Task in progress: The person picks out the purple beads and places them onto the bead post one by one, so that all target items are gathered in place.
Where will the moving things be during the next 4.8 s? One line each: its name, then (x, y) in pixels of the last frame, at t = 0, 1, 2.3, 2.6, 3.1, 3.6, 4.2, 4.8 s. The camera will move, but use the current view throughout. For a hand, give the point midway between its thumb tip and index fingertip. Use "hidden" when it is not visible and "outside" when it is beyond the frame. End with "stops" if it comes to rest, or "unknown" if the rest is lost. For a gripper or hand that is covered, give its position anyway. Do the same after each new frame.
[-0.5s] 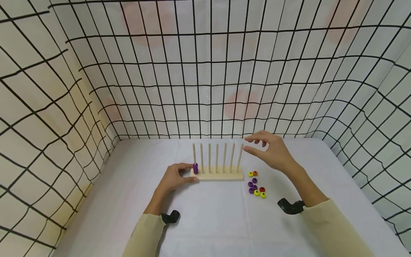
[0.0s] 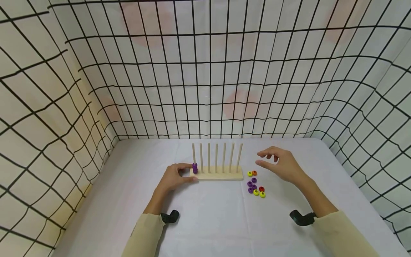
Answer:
purple bead: (254, 180) (254, 180) (255, 179) (256, 175) (259, 161) (253, 150) (238, 140) (216, 137)
right hand: (259, 159) (259, 177) (257, 179) (259, 175) (260, 163) (255, 152) (240, 141) (218, 140)

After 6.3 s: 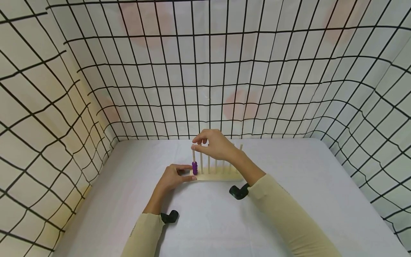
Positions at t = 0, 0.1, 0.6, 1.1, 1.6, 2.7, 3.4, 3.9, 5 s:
purple bead: (254, 188) (254, 188) (254, 188) (254, 188) (254, 188) (254, 188) (254, 188) (254, 187) (258, 171)
right hand: (196, 146) (196, 145) (204, 145) (226, 144) (250, 148) (261, 181) (259, 186) (256, 189) (260, 172)

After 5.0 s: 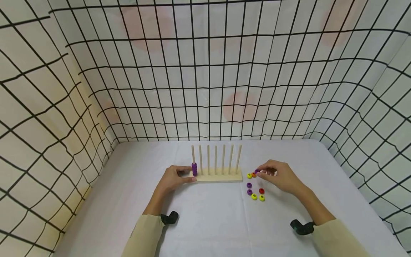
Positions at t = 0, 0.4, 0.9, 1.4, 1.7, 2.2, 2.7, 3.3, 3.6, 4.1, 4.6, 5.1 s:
purple bead: (257, 171) (256, 162) (250, 152) (241, 143) (233, 140) (221, 139) (205, 140) (193, 144) (193, 144) (194, 162) stops
right hand: (259, 173) (259, 163) (253, 153) (244, 145) (237, 143) (225, 141) (208, 142) (196, 146) (196, 146) (196, 146) (201, 145) (221, 143)

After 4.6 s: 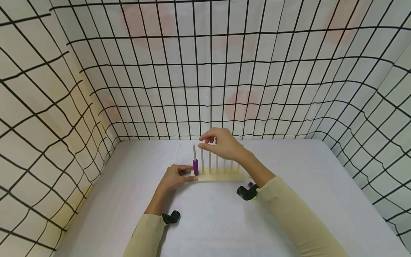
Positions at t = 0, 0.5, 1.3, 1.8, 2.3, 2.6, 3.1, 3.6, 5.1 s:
purple bead: (250, 184) (250, 184) (250, 184) (250, 184) (250, 184) (250, 184) (250, 184) (250, 184) (254, 168)
right hand: (202, 144) (223, 143) (253, 154) (259, 165) (258, 176) (257, 181) (256, 183) (253, 184) (256, 170)

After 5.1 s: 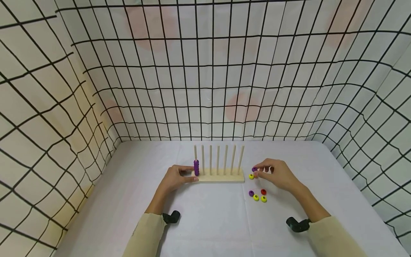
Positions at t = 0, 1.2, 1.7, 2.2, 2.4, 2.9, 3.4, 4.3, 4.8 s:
purple bead: (254, 169) (243, 143) (228, 141) (213, 141) (207, 142) (197, 143) (195, 144) (197, 158) (197, 158)
right hand: (256, 171) (246, 145) (231, 143) (215, 144) (209, 144) (199, 144) (198, 145) (201, 145) (212, 145)

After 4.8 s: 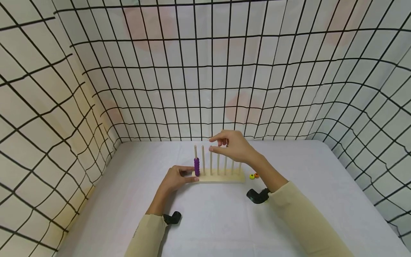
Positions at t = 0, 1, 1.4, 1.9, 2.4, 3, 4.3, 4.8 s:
purple bead: (252, 193) (252, 193) (252, 193) (252, 193) (252, 193) (252, 193) (253, 189) (254, 183)
right hand: (212, 146) (244, 147) (251, 153) (256, 164) (255, 177) (256, 188) (255, 191) (257, 185)

